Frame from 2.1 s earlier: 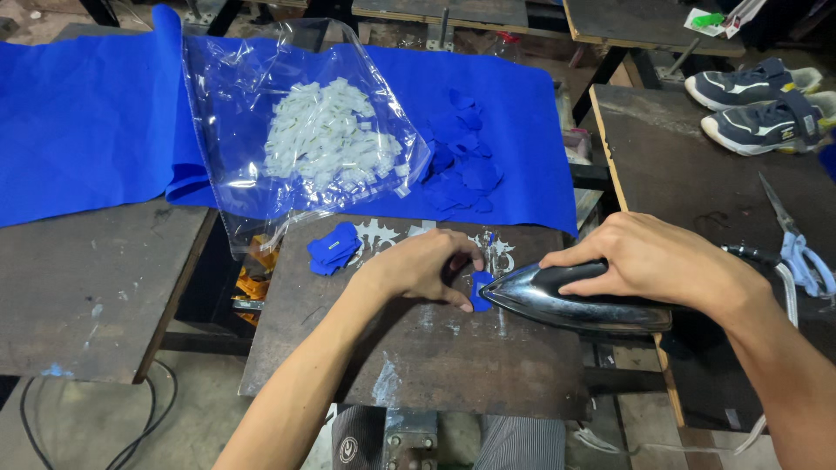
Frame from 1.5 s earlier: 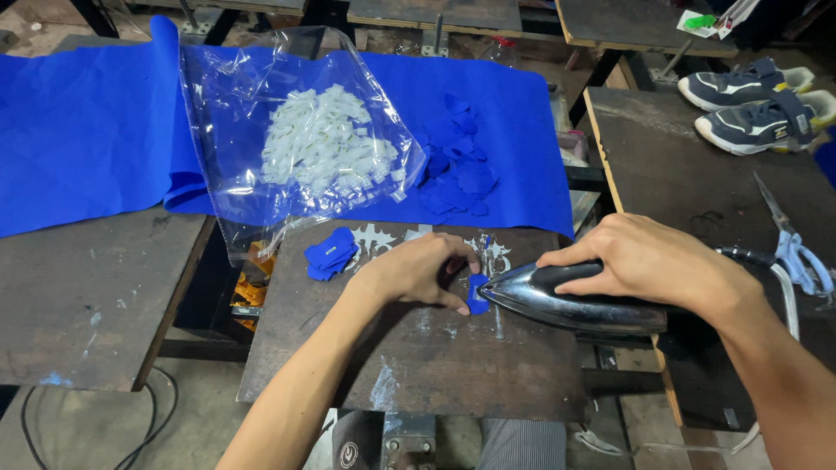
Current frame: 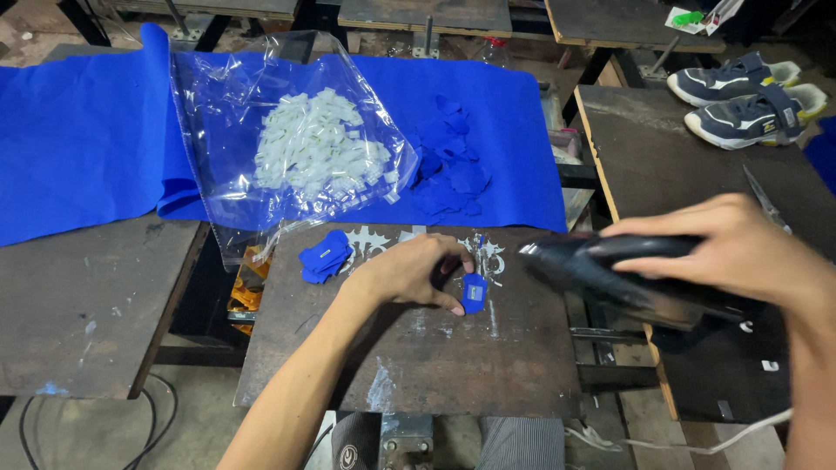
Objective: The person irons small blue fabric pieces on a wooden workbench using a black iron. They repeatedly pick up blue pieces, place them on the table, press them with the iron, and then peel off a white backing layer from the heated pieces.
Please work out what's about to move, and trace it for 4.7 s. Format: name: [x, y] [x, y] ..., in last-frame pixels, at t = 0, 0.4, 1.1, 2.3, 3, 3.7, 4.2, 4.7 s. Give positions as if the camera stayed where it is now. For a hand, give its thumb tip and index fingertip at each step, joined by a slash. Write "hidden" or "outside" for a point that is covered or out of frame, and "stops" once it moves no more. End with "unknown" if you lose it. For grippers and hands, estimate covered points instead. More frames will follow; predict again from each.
black clothes iron: [630, 277] [739, 218] [762, 226] [746, 233] stops
small blue fabric piece: [474, 292] [474, 292] [474, 292] [474, 292] [476, 288] [478, 269] [487, 252] [491, 253]
small translucent backing film: [475, 292] [475, 292] [475, 292] [475, 292] [478, 287] [478, 265] [486, 252] hidden
left hand: [460, 319]/[467, 274] [462, 320]/[468, 276] [467, 319]/[472, 275] [461, 322]/[467, 273] [471, 310]/[472, 260] [475, 274]/[485, 231] [487, 258]/[489, 240] [494, 268]/[488, 255]
right hand: [633, 272]/[611, 234] [760, 195]/[793, 186] [800, 229]/[811, 239] [498, 274]/[490, 265] [490, 277]/[484, 271] [490, 272]/[489, 237] [498, 261]/[499, 245] [493, 265]/[492, 249]

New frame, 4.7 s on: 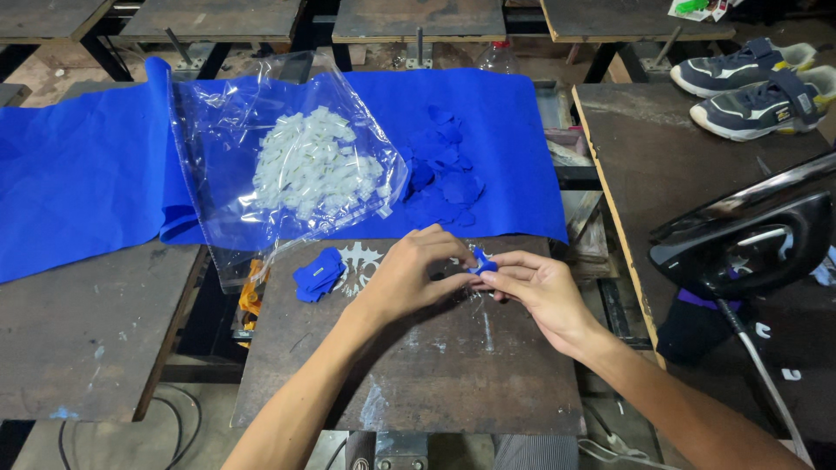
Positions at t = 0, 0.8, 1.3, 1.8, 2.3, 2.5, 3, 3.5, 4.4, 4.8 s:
small blue fabric piece: [483, 264] [484, 263] [484, 268] [483, 270] [478, 265] [486, 259] [483, 268] [479, 271] [420, 229] [317, 258]
small translucent backing film: hidden hidden hidden [465, 264] [458, 251] [439, 242] hidden hidden hidden hidden
left hand: [481, 281]/[474, 268] [478, 274]/[479, 267] [470, 270]/[476, 264] [467, 268]/[469, 260] [455, 253]/[454, 243] [439, 246]/[435, 242] [410, 255]/[415, 246] [467, 271]/[465, 271] [480, 302]/[475, 292] [483, 308]/[480, 299]
right hand: [483, 278]/[483, 260] [484, 278]/[482, 264] [486, 277]/[484, 264] [485, 278]/[481, 266] [487, 278]/[483, 265] [496, 271]/[494, 258] [494, 276]/[492, 260] [485, 278]/[485, 260] [418, 233]/[416, 212] [322, 255]/[316, 241]

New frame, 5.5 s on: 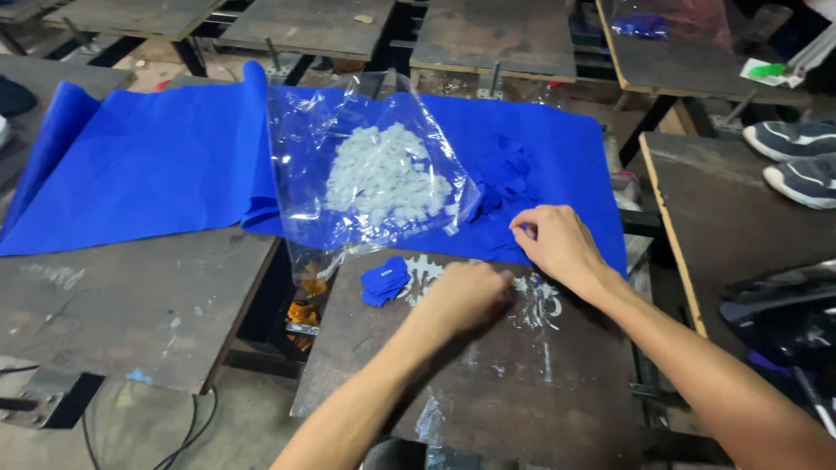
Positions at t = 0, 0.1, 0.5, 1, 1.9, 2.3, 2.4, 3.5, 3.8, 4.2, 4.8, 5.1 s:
small blue fabric piece: hidden hidden hidden [543, 287] [531, 344] stops
small translucent white transfer label: hidden hidden hidden hidden hidden hidden hidden [548, 282] [551, 291] [554, 294] [557, 301] [552, 309]
left hand: [506, 300]/[502, 287] [486, 293]/[492, 278] [487, 279]/[482, 272] [535, 280]/[536, 258] [528, 340]/[534, 323] [494, 269]/[493, 262] [461, 254]/[463, 246] [544, 287]/[535, 298] [545, 299]/[546, 305] [555, 294]/[563, 265] [548, 314]/[560, 279] [543, 317]/[550, 299]
right hand: [514, 230]/[512, 232] [523, 232]/[522, 233] [511, 242]/[515, 242] [562, 288]/[550, 279] [565, 313]/[561, 306] [554, 301]/[544, 293] [555, 301]/[543, 293] [572, 289]/[557, 273] [562, 300]/[559, 282] [562, 298]/[560, 277] [562, 298]/[566, 268] [554, 302]/[560, 278]

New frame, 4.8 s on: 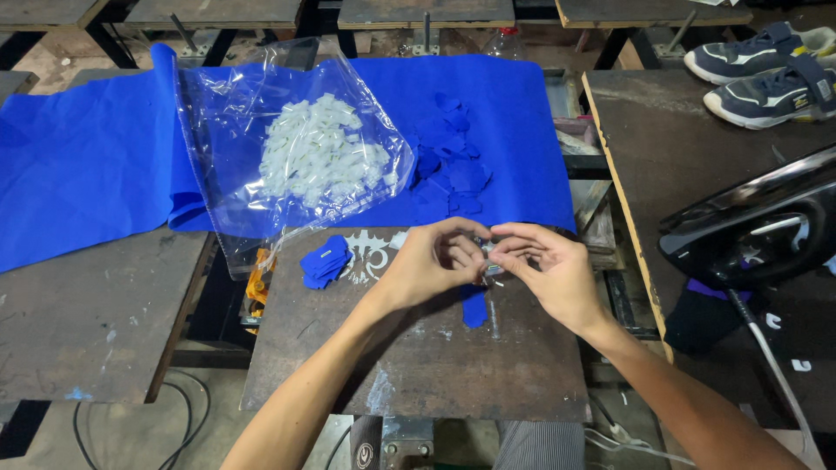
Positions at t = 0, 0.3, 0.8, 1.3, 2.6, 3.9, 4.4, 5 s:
small translucent white transfer label: [489, 260] [485, 268] [483, 260] [476, 302] stops
left hand: [482, 274]/[491, 237] [478, 278]/[484, 259] [469, 267]/[477, 253] [460, 293]/[464, 279] [464, 331]/[471, 285] stops
right hand: [492, 256]/[493, 225] [485, 261]/[487, 236] [488, 263]/[488, 243] [482, 301]/[473, 294] [482, 301]/[474, 297] [474, 307]/[465, 304] stops

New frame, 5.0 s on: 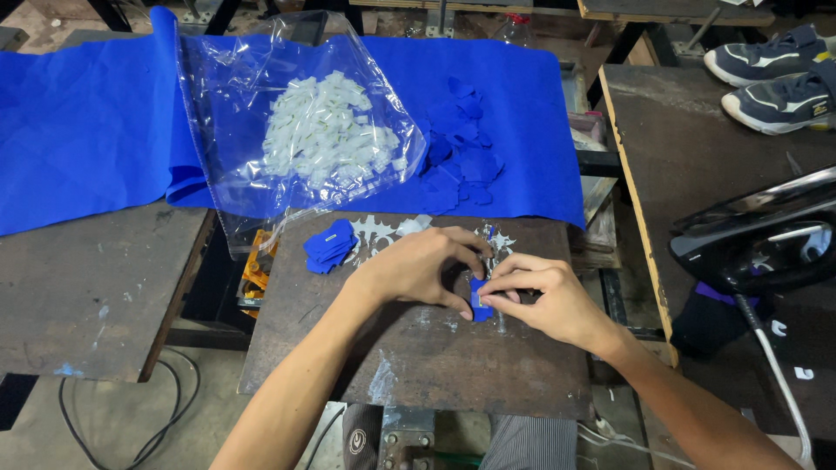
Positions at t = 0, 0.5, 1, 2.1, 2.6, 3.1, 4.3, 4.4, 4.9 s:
black clothes iron: [764, 234] [764, 234] [764, 234] [781, 233] [780, 231] [760, 222] [578, 301] stops
left hand: [470, 323]/[481, 280] [473, 323]/[481, 283] [471, 313]/[474, 297] [471, 313]/[476, 299] [470, 314]/[472, 298] [467, 320]/[477, 259] stops
right hand: [486, 297]/[480, 295] [486, 296]/[483, 296] [487, 295]/[483, 294] outside [828, 233]/[827, 247] [796, 203]/[824, 195] [560, 299]/[556, 267] stops

